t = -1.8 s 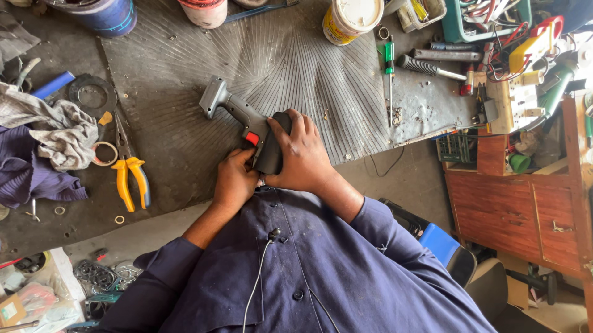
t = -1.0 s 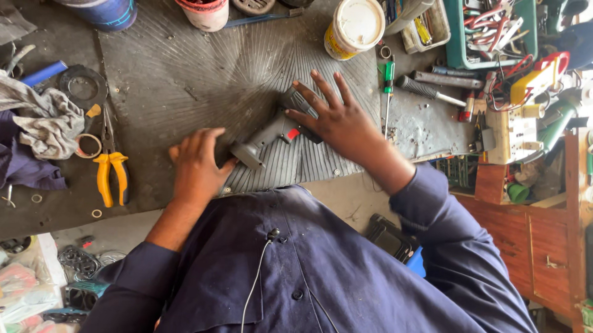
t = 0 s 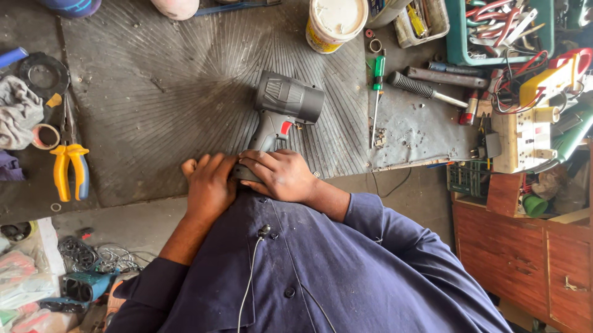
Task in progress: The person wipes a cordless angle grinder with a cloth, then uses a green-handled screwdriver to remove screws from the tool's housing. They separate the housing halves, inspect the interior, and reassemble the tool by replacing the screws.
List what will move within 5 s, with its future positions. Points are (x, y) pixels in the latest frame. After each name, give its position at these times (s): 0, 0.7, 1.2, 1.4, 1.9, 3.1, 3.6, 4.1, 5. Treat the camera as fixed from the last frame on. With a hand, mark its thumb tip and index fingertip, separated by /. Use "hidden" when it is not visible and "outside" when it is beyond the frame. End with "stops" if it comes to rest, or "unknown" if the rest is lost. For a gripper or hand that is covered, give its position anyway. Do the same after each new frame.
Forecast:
grey cordless power tool with red trigger: (276, 120) (281, 117) (262, 130) (263, 131) (263, 124) (266, 132) (265, 132) (270, 121) (296, 129)
left hand: (232, 174)/(237, 159) (280, 158)/(253, 133) (240, 160)/(227, 136) (242, 159)/(229, 136) (296, 153)/(321, 99) (282, 142)/(314, 89) (283, 143)/(313, 95) (269, 137)/(248, 105) (299, 137)/(289, 103)
right hand: (246, 185)/(245, 160) (312, 131)/(337, 83) (312, 136)/(310, 109) (309, 133)/(304, 116) (306, 125)/(300, 118) (308, 125)/(305, 112) (307, 124)/(304, 112) (314, 128)/(314, 101) (335, 135)/(335, 116)

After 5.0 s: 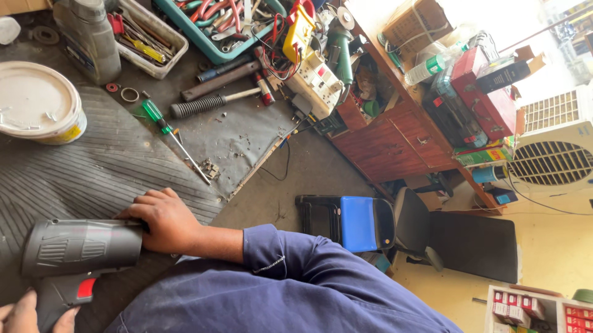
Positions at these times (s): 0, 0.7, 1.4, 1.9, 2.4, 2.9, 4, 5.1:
grey cordless power tool with red trigger: (70, 272) (33, 309) (7, 331) outside outside (13, 326) outside outside
green-handled screwdriver: (172, 136) (172, 136) (148, 131) (63, 278) (69, 286) (77, 287) outside outside
left hand: (87, 273)/(31, 256) outside outside (35, 325)/(19, 319) (34, 324)/(22, 324) (42, 322)/(27, 316) outside outside
right hand: (133, 232)/(114, 217) (87, 262)/(67, 203) (136, 164)/(142, 163) (15, 330)/(4, 328) outside/(13, 327) outside (26, 305)/outside outside

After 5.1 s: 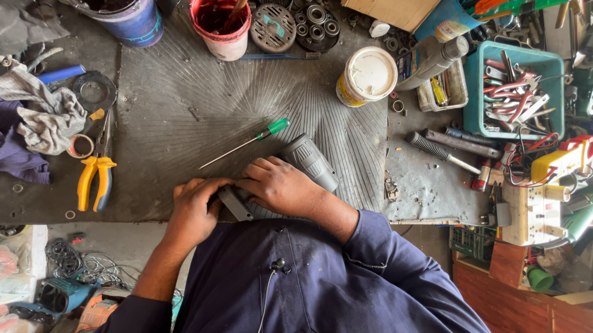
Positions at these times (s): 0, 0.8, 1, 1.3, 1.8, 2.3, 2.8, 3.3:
grey cordless power tool with red trigger: (281, 178) (281, 172) (283, 172) (284, 174) (293, 173) (296, 181) stops
green-handled screwdriver: (250, 141) (250, 141) (250, 141) (256, 141) (246, 152) (304, 202) (304, 191) (296, 191)
left hand: (223, 199)/(230, 182) (220, 196)/(235, 176) (215, 170)/(221, 155) (241, 155)/(233, 151) (272, 170)/(266, 166) (292, 197)/(297, 193) (297, 194)/(295, 182) (294, 195)/(297, 180)
right hand: (253, 204)/(236, 182) (274, 199)/(256, 170) (295, 190)/(278, 158) (299, 192)/(279, 163) (301, 192)/(281, 165) (298, 194)/(283, 170) (295, 195)/(287, 171) (298, 196)/(290, 170)

